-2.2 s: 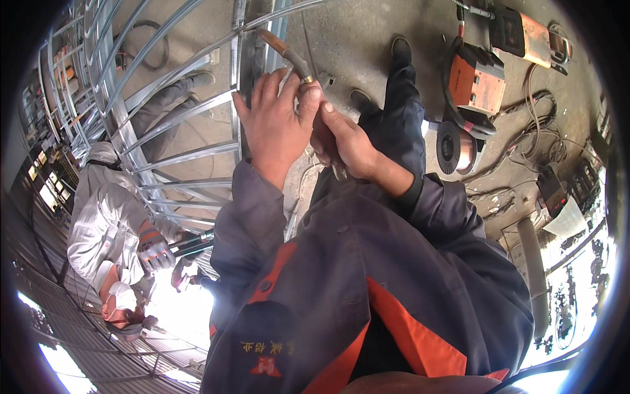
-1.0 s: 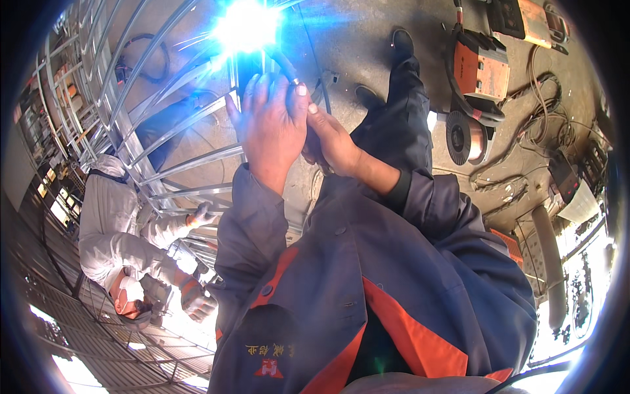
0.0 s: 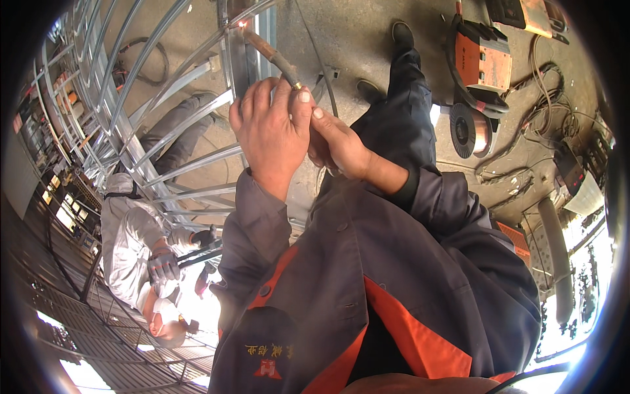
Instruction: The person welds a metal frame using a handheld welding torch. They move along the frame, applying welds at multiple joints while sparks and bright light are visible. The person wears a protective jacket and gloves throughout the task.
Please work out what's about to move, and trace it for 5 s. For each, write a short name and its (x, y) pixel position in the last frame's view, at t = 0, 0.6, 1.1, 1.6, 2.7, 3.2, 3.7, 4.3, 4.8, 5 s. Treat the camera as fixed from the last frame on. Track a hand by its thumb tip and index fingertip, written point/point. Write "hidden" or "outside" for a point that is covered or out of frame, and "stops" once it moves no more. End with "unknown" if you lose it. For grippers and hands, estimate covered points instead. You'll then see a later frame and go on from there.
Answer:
welding torch with red handle: (298, 87) (292, 84) (290, 85) (286, 84) (285, 84) (283, 85) (286, 85) stops
left hand: (306, 95)/(289, 83) (302, 95)/(281, 75) (302, 94)/(282, 75) (298, 93)/(281, 74) (296, 92)/(279, 78) (296, 93)/(278, 75) (298, 92)/(281, 73) (296, 93)/(278, 74) stops
right hand: (316, 103)/(287, 110) (309, 102)/(283, 117) (310, 101)/(290, 128) (308, 101)/(285, 126) (306, 103)/(277, 107) (307, 102)/(278, 119) (308, 101)/(279, 104) (308, 100)/(280, 114) (309, 101)/(281, 104) (310, 100)/(281, 106)

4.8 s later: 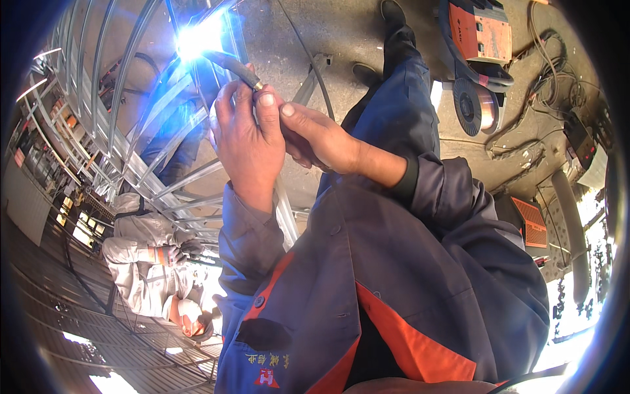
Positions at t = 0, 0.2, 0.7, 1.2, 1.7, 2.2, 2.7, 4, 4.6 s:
welding torch with red handle: (260, 87) (259, 85) (257, 84) (261, 72) (260, 81) (259, 78) (255, 75) (256, 78) (286, 110)
left hand: (267, 95)/(245, 82) (265, 95)/(247, 80) (263, 94)/(245, 78) (267, 80)/(251, 67) (264, 89)/(250, 78) (265, 87)/(246, 76) (259, 83)/(244, 68) (266, 86)/(248, 66) (299, 122)/(287, 85)
right hand: (283, 103)/(259, 108) (284, 102)/(259, 110) (282, 99)/(262, 124) (284, 86)/(259, 100) (284, 96)/(267, 124) (281, 93)/(262, 117) (278, 89)/(258, 114) (281, 92)/(261, 116) (308, 134)/(310, 110)

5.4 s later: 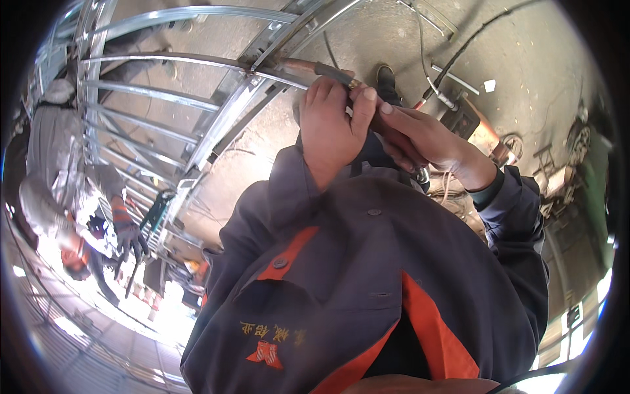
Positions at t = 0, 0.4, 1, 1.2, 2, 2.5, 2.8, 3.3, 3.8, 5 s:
welding torch with red handle: (356, 86) (330, 78) (330, 73) stops
left hand: (367, 95)/(355, 90) (335, 75)/(337, 78) (330, 71)/(334, 76) (329, 75)/(331, 75) (330, 75)/(330, 79) (330, 72)/(330, 81) stops
right hand: (379, 103)/(366, 131) (356, 87)/(356, 123) (350, 77)/(360, 117) (350, 81)/(366, 115) (350, 77)/(364, 119) (350, 86)/(358, 118) (348, 72)/(368, 119) (348, 73)/(367, 118) (349, 73)/(369, 118) (349, 78)/(356, 116)

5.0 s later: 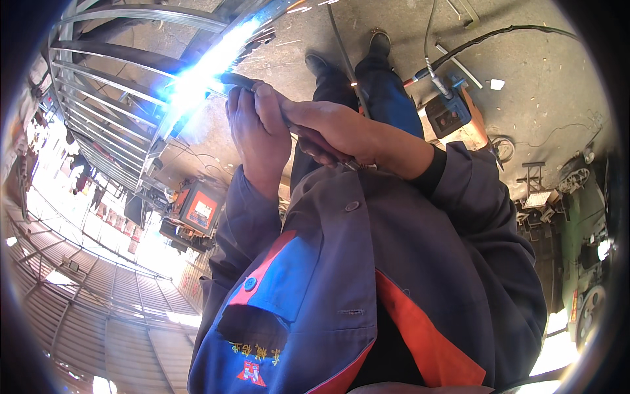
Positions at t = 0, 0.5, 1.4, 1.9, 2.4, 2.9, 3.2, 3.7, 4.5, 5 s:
welding torch with red handle: (264, 90) (264, 88) (264, 89) (263, 89) (263, 89) (262, 88) (263, 89) (329, 111) (217, 173) (208, 190)
left hand: (268, 93)/(270, 95) (268, 91)/(268, 93) (270, 96)/(267, 93) (267, 90)/(269, 98) (271, 94)/(269, 92) (271, 95)/(268, 93) (268, 93)/(268, 92) (332, 133)/(315, 109) (238, 190)/(238, 178) (216, 203)/(221, 195)
right hand: (284, 102)/(290, 141) (284, 100)/(292, 141) (284, 102)/(293, 140) (284, 103)/(299, 139) (283, 97)/(290, 138) (283, 100)/(289, 138) (283, 99)/(288, 136) (357, 137)/(329, 132) (225, 202)/(233, 168) (206, 207)/(216, 182)

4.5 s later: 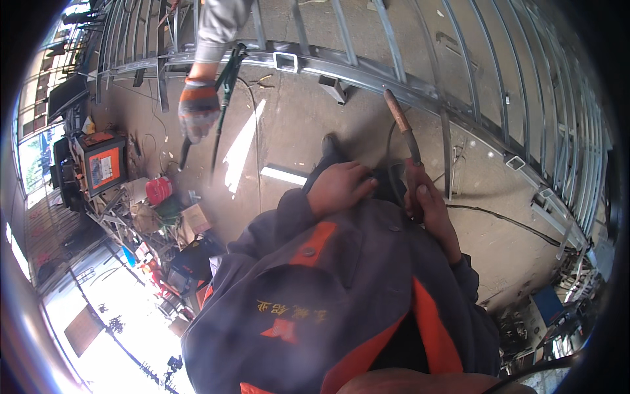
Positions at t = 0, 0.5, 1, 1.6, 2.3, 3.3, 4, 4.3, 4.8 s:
welding torch with red handle: (416, 163) (327, 156) (291, 140) (207, 152) (172, 124) (172, 106) (170, 94) (171, 89) (174, 92)
left hand: (370, 185)/(367, 176) (278, 172)/(278, 170) (226, 171)/(226, 169) (170, 164)/(175, 159) (159, 145)/(165, 140) (161, 121)/(165, 113) (168, 115)/(171, 109) stops
right hand: (419, 184)/(407, 169) (338, 168)/(338, 157) (295, 148)/(302, 145) (201, 164)/(221, 155) (167, 137)/(182, 128) (163, 117)/(177, 115) (165, 103)/(172, 105) (165, 98)/(173, 101) (169, 99)/(174, 105)

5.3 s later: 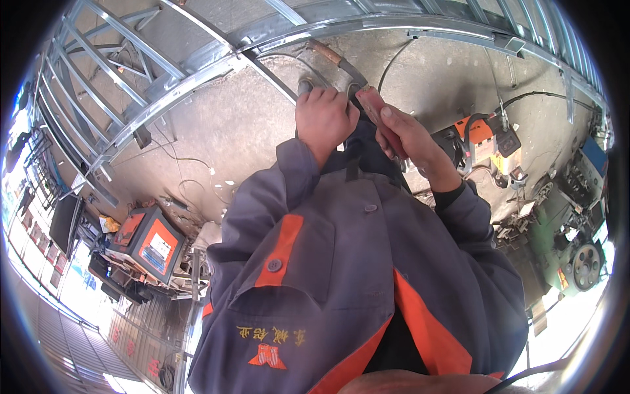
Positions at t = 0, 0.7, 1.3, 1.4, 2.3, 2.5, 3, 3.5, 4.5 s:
welding torch with red handle: (363, 87) (360, 103) (374, 105) (373, 104) (369, 105) (368, 104) (367, 106) (366, 110) (351, 83)
left hand: (352, 105)/(343, 104) (345, 101)/(336, 100) (342, 97)/(330, 99) (342, 97)/(329, 99) (342, 98)/(329, 100) (342, 98)/(329, 98) (343, 98)/(329, 96) (342, 99)/(328, 97) (348, 105)/(337, 110)
right hand: (383, 105)/(365, 117) (383, 126)/(366, 127) (398, 127)/(379, 125) (399, 126)/(380, 124) (395, 125)/(375, 121) (394, 124)/(375, 122) (392, 126)/(374, 123) (390, 130)/(371, 118) (376, 102)/(357, 102)

